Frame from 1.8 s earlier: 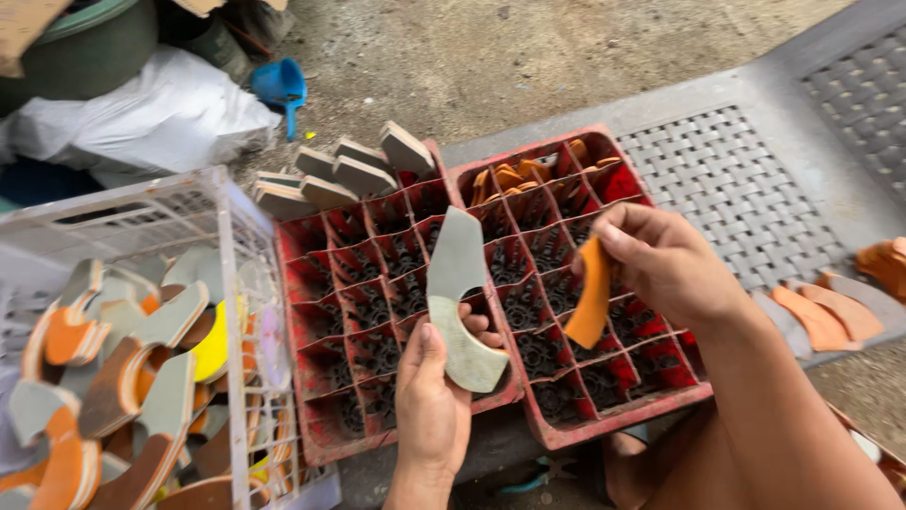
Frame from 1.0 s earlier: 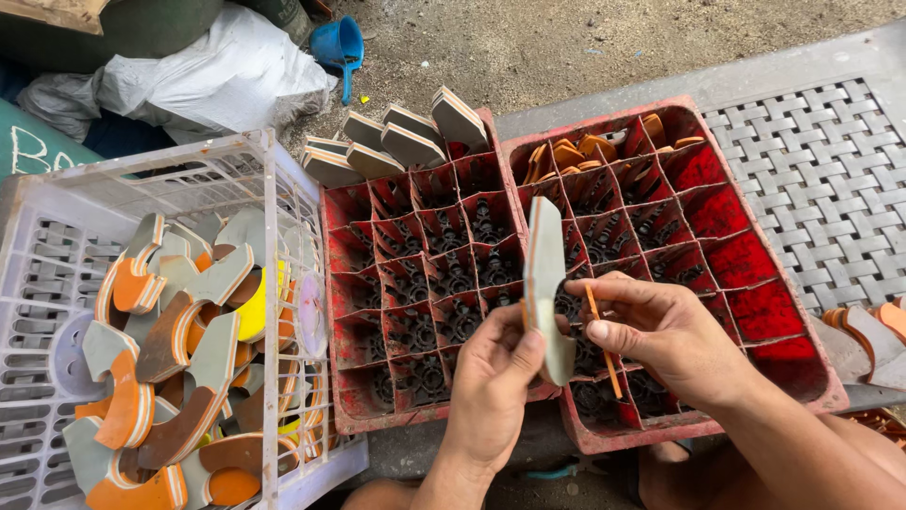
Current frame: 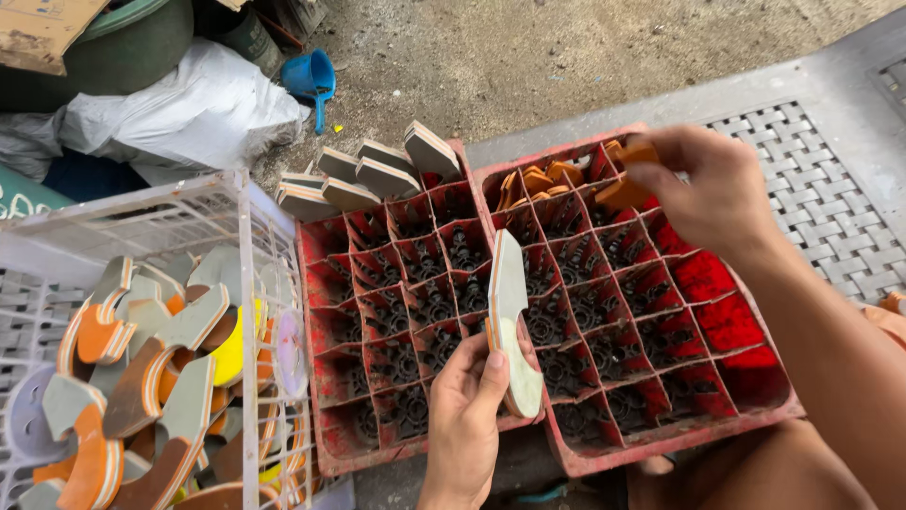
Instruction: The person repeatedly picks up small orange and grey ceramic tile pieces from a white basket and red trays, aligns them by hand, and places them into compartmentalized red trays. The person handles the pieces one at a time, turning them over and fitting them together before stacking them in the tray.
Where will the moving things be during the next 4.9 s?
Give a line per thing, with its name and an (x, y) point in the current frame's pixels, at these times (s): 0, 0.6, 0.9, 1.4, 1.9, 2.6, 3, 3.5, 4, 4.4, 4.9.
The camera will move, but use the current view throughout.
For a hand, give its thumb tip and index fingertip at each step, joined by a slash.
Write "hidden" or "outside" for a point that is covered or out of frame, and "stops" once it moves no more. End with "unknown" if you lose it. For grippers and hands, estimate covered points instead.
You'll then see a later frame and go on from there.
grey curved layered piece with orange-striped edge: (508, 322) (510, 327) (506, 328) (510, 330) (515, 330) (536, 312) (552, 319) (567, 321) (553, 304) (596, 347) (588, 344)
thin curved orange-brown piece: hidden hidden hidden hidden (639, 135) (593, 353) (566, 364) (578, 362) (529, 351) (566, 386) (571, 357)
left hand: (499, 349)/(517, 339) (502, 352)/(505, 333) (502, 354)/(505, 335) (502, 357)/(506, 335) (506, 352)/(512, 333) (545, 386)/(533, 333) (565, 397)/(550, 345) (593, 411)/(559, 336) (534, 370)/(490, 312) (568, 398)/(555, 336) (581, 397)/(592, 382)
right hand: (639, 178)/(633, 159) (588, 163)/(579, 154) (610, 168)/(577, 160) (667, 131)/(656, 126) (663, 102)/(663, 103) (617, 323)/(613, 307) (580, 370)/(570, 330) (586, 360)/(576, 326) (569, 368)/(572, 329) (583, 390)/(551, 345) (574, 372)/(560, 342)

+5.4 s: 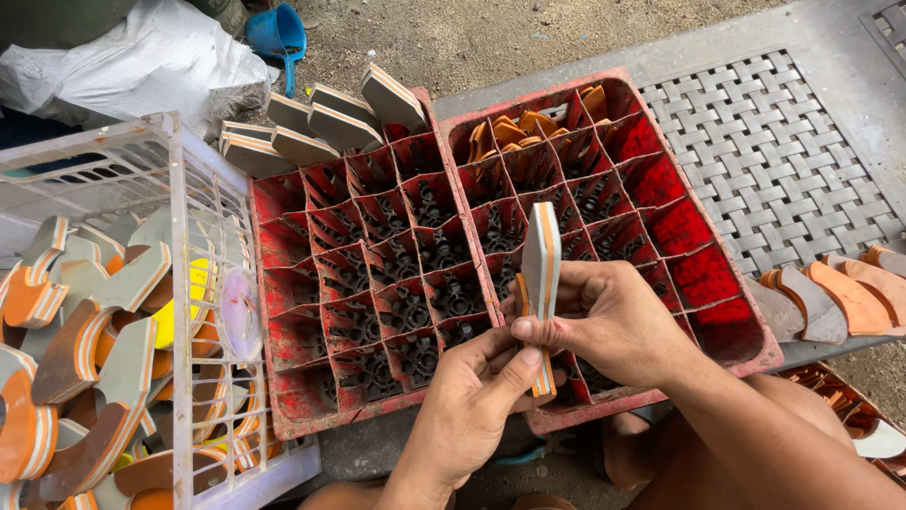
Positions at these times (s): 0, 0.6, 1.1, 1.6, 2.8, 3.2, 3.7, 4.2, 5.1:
grey curved layered piece with orange-striped edge: (539, 297) (537, 293) (539, 289) (526, 288) (551, 356) (497, 296) (521, 325) (507, 278) (562, 236)
thin curved orange-brown piece: (522, 312) (524, 308) (522, 303) (511, 304) (540, 399) (494, 356) (546, 387) (504, 340) (558, 299)
left hand: (531, 346)/(549, 339) (532, 348)/(551, 345) (527, 343)/(543, 337) (513, 335)/(535, 334) (502, 351)/(549, 350) (445, 362)/(490, 349) (541, 437)/(549, 328) (570, 361)/(529, 325) (560, 338)/(537, 307)
right hand: (521, 324)/(512, 300) (521, 322)/(515, 296) (514, 312)/(510, 292) (505, 311)/(502, 289) (606, 272)/(531, 338) (520, 318)/(501, 314) (548, 333)/(523, 341) (529, 328)/(503, 310) (572, 274)/(555, 240)

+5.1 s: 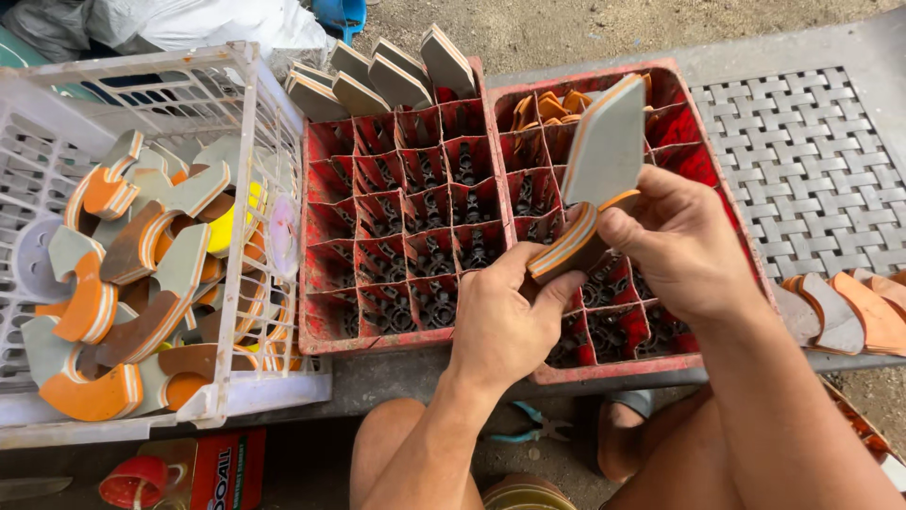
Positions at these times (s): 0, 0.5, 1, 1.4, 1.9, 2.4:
grey curved layered piece with orange-striped edge: (595, 181) (607, 204) (593, 228) (589, 218) (610, 288) (603, 323)
thin curved orange-brown piece: (583, 241) (601, 248) (569, 256) (573, 247) (587, 307) (586, 341)
left hand: (581, 276)/(563, 250) (572, 280)/(580, 255) (584, 278)/(585, 251) (588, 267)/(597, 253) (552, 263)/(609, 296) (572, 285)/(605, 303)
right hand: (599, 214)/(588, 188) (619, 228)/(575, 201) (555, 249)/(546, 229) (565, 239)/(557, 218) (647, 242)/(586, 262) (679, 220)/(583, 293)

